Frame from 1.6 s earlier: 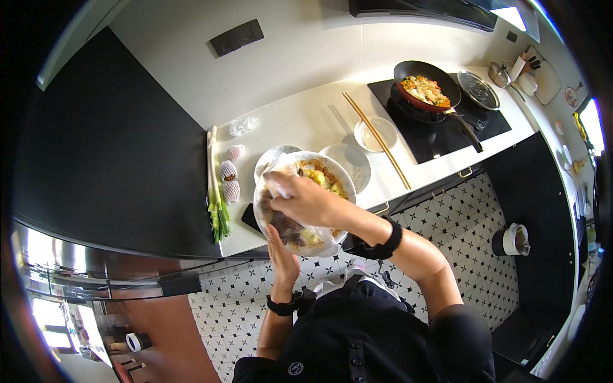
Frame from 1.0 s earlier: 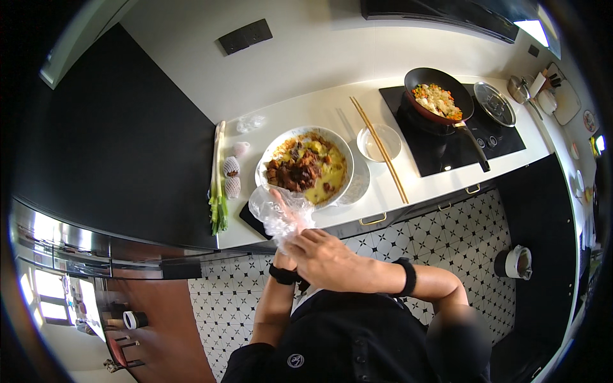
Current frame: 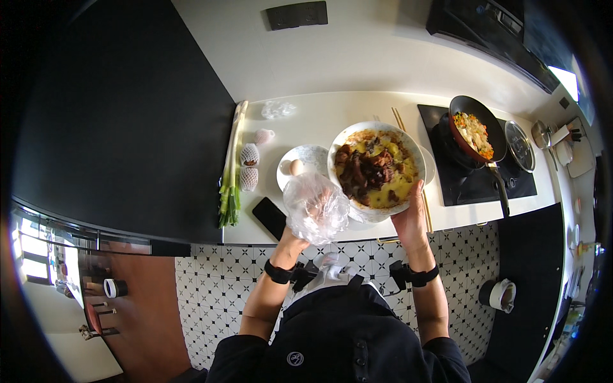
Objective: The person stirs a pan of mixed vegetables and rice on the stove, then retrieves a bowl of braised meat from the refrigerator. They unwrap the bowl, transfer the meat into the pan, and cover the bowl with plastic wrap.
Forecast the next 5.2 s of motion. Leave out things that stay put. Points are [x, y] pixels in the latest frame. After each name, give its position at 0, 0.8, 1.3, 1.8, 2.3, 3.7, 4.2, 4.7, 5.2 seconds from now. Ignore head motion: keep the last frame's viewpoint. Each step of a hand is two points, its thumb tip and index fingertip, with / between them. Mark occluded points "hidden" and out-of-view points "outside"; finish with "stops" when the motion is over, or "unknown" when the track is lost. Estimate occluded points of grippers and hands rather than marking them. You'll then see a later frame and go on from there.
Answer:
white bowl of braised meat: [376, 169] [440, 194] [457, 192] [541, 268] [567, 247] [576, 205] [566, 211] [548, 233] [528, 172]
clear plastic wrap: [315, 208] [336, 122] stops
pair of dark brown chopsticks: hidden hidden hidden [582, 247] [582, 247] [577, 243] [589, 224] [588, 225] [571, 162]
left hand: [314, 205]/[324, 191] [315, 127]/[308, 122] [418, 175]/[427, 172] [529, 273]/[531, 254] [560, 245]/[560, 234] [578, 217]/[574, 204] [565, 236]/[561, 218] [547, 270]/[542, 251] [540, 214]/[530, 194]
right hand: [424, 182]/[400, 168] [475, 217]/[458, 202] [491, 215]/[468, 198] [554, 279]/[543, 264] [578, 260]/[569, 247] [572, 242]/[572, 241] [588, 231]/[586, 231] [588, 221]/[583, 222] [569, 164]/[564, 166]

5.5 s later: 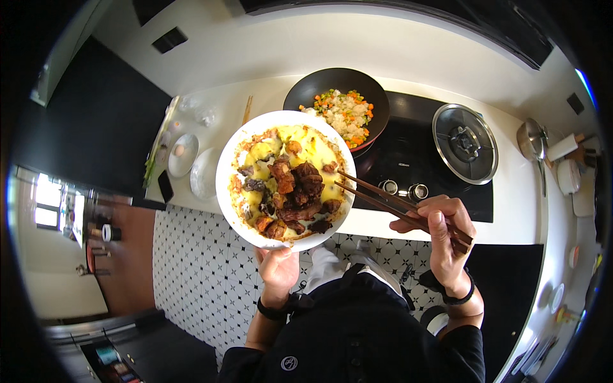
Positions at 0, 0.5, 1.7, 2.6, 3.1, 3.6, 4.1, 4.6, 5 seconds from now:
white bowl of braised meat: [286, 181] [278, 155] [285, 158] [294, 164] [289, 147] [279, 136] [290, 144] [300, 148] [305, 154]
pair of dark brown chopsticks: [404, 210] [353, 169] [353, 146] [357, 147] [350, 132] [345, 104] [353, 121] [360, 127] [357, 123]
left hand: [284, 251]/[269, 210] [265, 215]/[265, 180] [273, 212]/[275, 183] [274, 212]/[279, 183] [272, 189]/[282, 161] [262, 180]/[266, 151] [272, 194]/[271, 162] [280, 196]/[282, 165] [281, 200]/[288, 169]
right hand: [435, 212]/[423, 211] [394, 179]/[379, 181] [385, 146]/[371, 149] [384, 141]/[371, 144] [379, 126]/[367, 130] [391, 99]/[375, 104] [392, 115]/[373, 121] [389, 120]/[373, 124] [387, 115]/[371, 120]

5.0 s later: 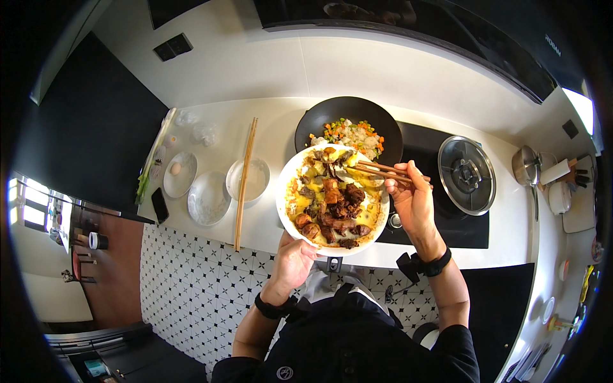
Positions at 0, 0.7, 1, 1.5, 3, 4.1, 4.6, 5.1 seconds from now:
white bowl of braised meat: [332, 200] [283, 203] [299, 195] [307, 184] [313, 191] [292, 196] [304, 192] [319, 198]
pair of dark brown chopsticks: [391, 173] [365, 154] [405, 151] [407, 187] [386, 183] [368, 155] [399, 170] [386, 170]
large chunk of braised meat: hidden [313, 193] [331, 186] [341, 174] [345, 179] [320, 185] [334, 186] [352, 200]
left hand: [309, 249]/[313, 215] [268, 249]/[264, 214] [282, 244]/[280, 210] [299, 242]/[289, 205] [302, 251]/[296, 215] [277, 241]/[275, 213] [287, 240]/[285, 208] [292, 251]/[294, 208]
right hand: [416, 163]/[401, 168] [370, 157]/[369, 153] [434, 153]/[417, 150] [435, 183]/[421, 185] [410, 187]/[399, 183] [382, 163]/[380, 159] [431, 164]/[417, 166] [416, 157]/[403, 163]

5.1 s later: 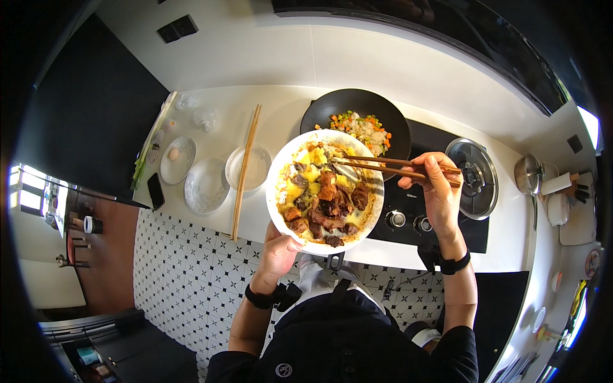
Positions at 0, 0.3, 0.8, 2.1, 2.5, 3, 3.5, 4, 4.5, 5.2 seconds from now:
white bowl of braised meat: [326, 191] [327, 195] [324, 195] [336, 199] [289, 196] [294, 192] [320, 185] [322, 189] [331, 200] [313, 189]
pair of dark brown chopsticks: [400, 169] [385, 174] [396, 164] [380, 175] [388, 147] [398, 155] [410, 177] [384, 169] [379, 176] [395, 152]
large chunk of braised meat: [360, 196] [359, 199] [355, 200] [369, 205] [321, 189] [327, 189] [356, 185] [357, 193] [366, 206] [346, 190]
left hand: [294, 246]/[298, 200] [295, 245]/[304, 204] [296, 237]/[305, 203] [309, 239]/[315, 209] [268, 241]/[264, 207] [271, 238]/[269, 203] [294, 238]/[296, 196] [293, 242]/[299, 199] [297, 247]/[307, 207] [282, 234]/[284, 198]
right hand: [433, 159]/[418, 164] [416, 163]/[401, 167] [434, 146]/[421, 155] [417, 175]/[403, 175] [401, 160]/[398, 156] [420, 162]/[412, 158] [442, 177]/[428, 175] [411, 167]/[398, 166] [411, 165]/[397, 169] [408, 160]/[404, 157]

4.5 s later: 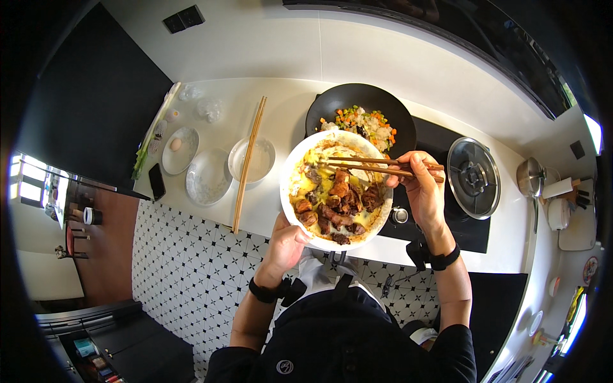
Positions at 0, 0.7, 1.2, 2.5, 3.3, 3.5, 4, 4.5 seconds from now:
white bowl of braised meat: [336, 191] [318, 180] [318, 175] [322, 174] [333, 177] [338, 180] [301, 182] [300, 176]
pair of dark brown chopsticks: [385, 167] [401, 144] [422, 161] [417, 181] [397, 179] [399, 166] [387, 140] [414, 181]
large chunk of braised meat: [372, 197] [350, 182] [352, 178] [355, 189] [367, 192] [375, 195] [336, 185] [338, 172]
small chunk of braised meat: hidden hidden hidden [349, 211] [360, 215] [363, 218] [328, 213] [333, 204]
left hand: [302, 237]/[311, 197] [286, 224]/[288, 188] [288, 227]/[289, 185] [290, 229]/[290, 185] [302, 233]/[304, 190] [305, 233]/[309, 191] [275, 232]/[274, 193] [278, 231]/[273, 193]
right hand: [418, 156]/[403, 160] [414, 152]/[409, 150] [458, 159]/[442, 158] [447, 172]/[431, 176] [431, 175]/[413, 175] [437, 166]/[420, 165] [400, 151]/[397, 148] [459, 181]/[441, 179]

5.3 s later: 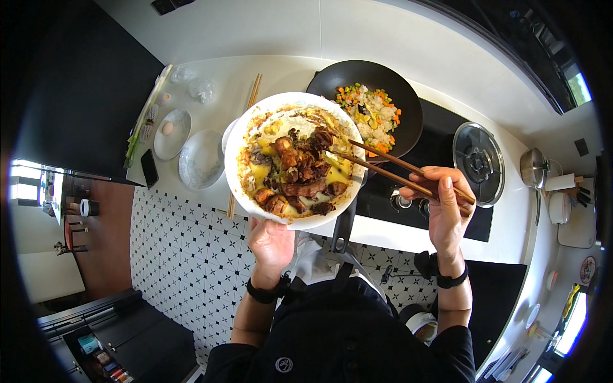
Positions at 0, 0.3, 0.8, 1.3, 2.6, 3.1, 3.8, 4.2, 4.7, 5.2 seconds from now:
white bowl of braised meat: [295, 161] [304, 160] [299, 157] [292, 142] [293, 142] [303, 140] [297, 150] [301, 155] [314, 166] [314, 166]
pair of dark brown chopsticks: [404, 176] [399, 174] [415, 119] [423, 175] [377, 197] [367, 169] [401, 118] [411, 142] [405, 174] [400, 166]
large chunk of braised meat: [322, 138] [327, 139] [381, 96] [382, 122] stops
small chunk of braised meat: [336, 189] [344, 189] [336, 183] [335, 161] [342, 152] [349, 132] [406, 136] hidden hidden hidden
left hand: [279, 228]/[272, 188] [284, 225]/[280, 189] [282, 217]/[273, 182] [287, 202]/[273, 165] [293, 196]/[276, 163] [296, 189]/[284, 158] [284, 202]/[273, 166] [283, 213]/[277, 170] [288, 229]/[288, 182] [289, 231]/[291, 181]
right hand: [448, 177]/[427, 172] [435, 179]/[415, 173] [450, 132]/[436, 126] [466, 177]/[446, 174] [386, 231]/[388, 210] [377, 204]/[380, 188] [421, 126]/[412, 122] [453, 160]/[436, 150] [458, 175]/[435, 171] [445, 159]/[422, 161]

